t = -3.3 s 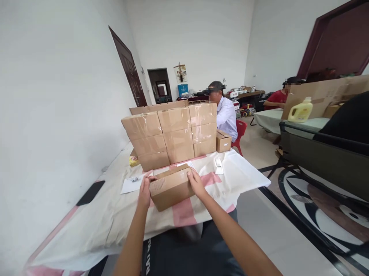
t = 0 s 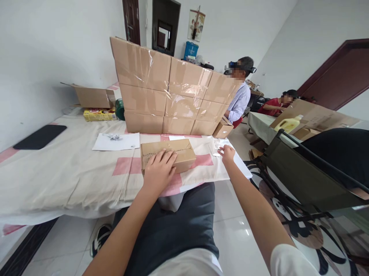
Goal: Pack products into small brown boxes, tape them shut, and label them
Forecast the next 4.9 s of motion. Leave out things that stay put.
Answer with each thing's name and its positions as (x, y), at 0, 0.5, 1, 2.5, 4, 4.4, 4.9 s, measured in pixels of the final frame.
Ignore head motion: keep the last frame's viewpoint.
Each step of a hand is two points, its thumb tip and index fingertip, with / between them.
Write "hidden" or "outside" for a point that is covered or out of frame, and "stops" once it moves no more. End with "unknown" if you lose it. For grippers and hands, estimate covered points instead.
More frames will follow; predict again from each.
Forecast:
small brown cardboard box with torn patch: (168, 156) (168, 155) (168, 157) (168, 154) (172, 147) (175, 143) (175, 143)
strip of clear tape: hidden hidden hidden hidden (158, 167) (172, 158) (181, 151)
left hand: (173, 166)/(176, 154) (173, 166)/(177, 154) (173, 168)/(177, 156) (173, 164)/(176, 153) (136, 153)/(138, 156) (168, 148)/(167, 151) (185, 141)/(186, 142)
right hand: (225, 142)/(224, 143) (222, 148)/(221, 149) (221, 150)/(220, 150) unknown

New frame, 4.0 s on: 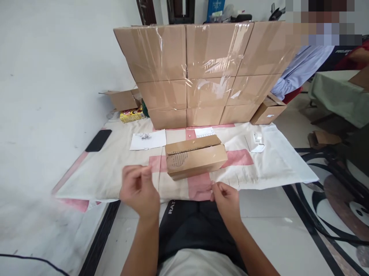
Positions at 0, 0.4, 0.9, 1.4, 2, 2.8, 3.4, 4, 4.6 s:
small brown cardboard box with torn patch: (195, 157) (198, 150) stops
strip of clear tape: (182, 178) (196, 167) (208, 156) (218, 148) (215, 146) stops
left hand: (155, 168)/(158, 171) (190, 158)/(190, 162) (212, 144)/(213, 145) (215, 142)/(218, 137) (214, 142)/(216, 137) (215, 143)/(213, 139) (214, 144)/(212, 138) (208, 138)/(207, 123) (211, 139)/(212, 138)
right hand: (212, 183)/(217, 201) (218, 154)/(215, 144) (219, 151)/(211, 141) (223, 148)/(215, 138) (218, 151)/(218, 135) (216, 151)/(217, 136) stops

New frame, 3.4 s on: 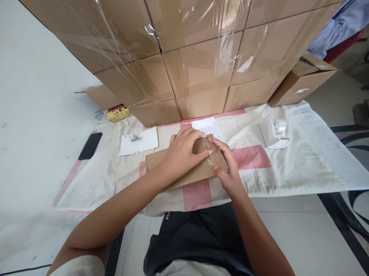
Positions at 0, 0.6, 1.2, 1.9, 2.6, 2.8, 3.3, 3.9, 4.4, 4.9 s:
small brown cardboard box with torn patch: (186, 164) (186, 165) (186, 164) (185, 165) (175, 172) (175, 178) (162, 153) (157, 157) stops
strip of clear tape: (208, 154) (208, 155) (209, 155) (210, 158) (196, 170) (197, 172) (181, 145) (177, 153) stops
white sheet of label stickers: (208, 128) (208, 128) (208, 128) (208, 128) (208, 128) (208, 128) (210, 134) (211, 136) (205, 135) (206, 135)
left hand: (210, 151)/(207, 142) (200, 142)/(198, 120) (205, 145)/(208, 141) (207, 146)/(208, 145) (195, 155)/(197, 150) (198, 192)/(196, 159) (176, 170)/(181, 148) (253, 217)/(244, 210) (249, 198)/(241, 194) (248, 194)/(240, 191)
right hand: (213, 163)/(212, 141) (213, 164)/(212, 141) (212, 164)/(211, 142) (217, 172)/(207, 168) (231, 135)/(227, 139) (212, 132)/(217, 123) (209, 132)/(211, 120) (212, 129)/(211, 118) (208, 133)/(220, 121) (209, 133)/(219, 126)

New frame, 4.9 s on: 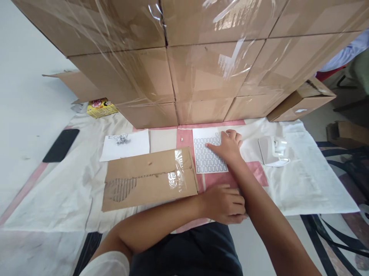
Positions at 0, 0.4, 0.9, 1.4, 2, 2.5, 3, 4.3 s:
white sheet of label stickers: (209, 150) (209, 148) (208, 144) (220, 142) (216, 140) (205, 142) (206, 143) (219, 152)
left hand: (248, 217)/(238, 211) (249, 218)/(238, 212) (233, 177)/(231, 177) (234, 158)/(224, 153) (224, 150)/(220, 151) (217, 147)/(215, 157) (218, 147)/(213, 159) (220, 152)/(218, 158)
right hand: (207, 143)/(219, 136) (210, 138)/(215, 131) (216, 141)/(212, 135) (223, 142)/(213, 141) (217, 142)/(209, 142) (213, 144)/(207, 143) (212, 142)/(208, 142) (217, 144)/(217, 146)

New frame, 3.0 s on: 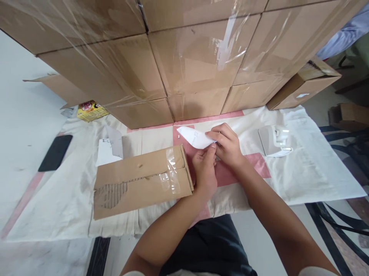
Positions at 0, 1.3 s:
white sheet of label stickers: (198, 140) (215, 144)
right hand: (209, 138)/(204, 138) (215, 139)/(215, 141)

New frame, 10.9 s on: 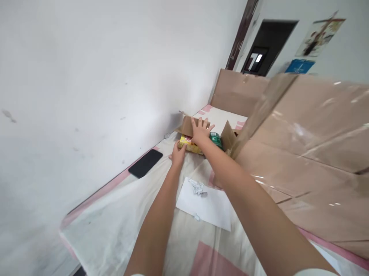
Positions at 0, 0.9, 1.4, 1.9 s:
yellow snack box: (190, 145) (154, 142) (156, 209) hidden
small open brown cardboard box: (193, 126) (189, 234) (204, 218) hidden
left hand: (185, 144)/(182, 142) (110, 145)/(103, 119) (111, 224)/(92, 194) unknown
right hand: (193, 141)/(193, 118) (238, 253)/(251, 208) (215, 210)/(215, 201) unknown

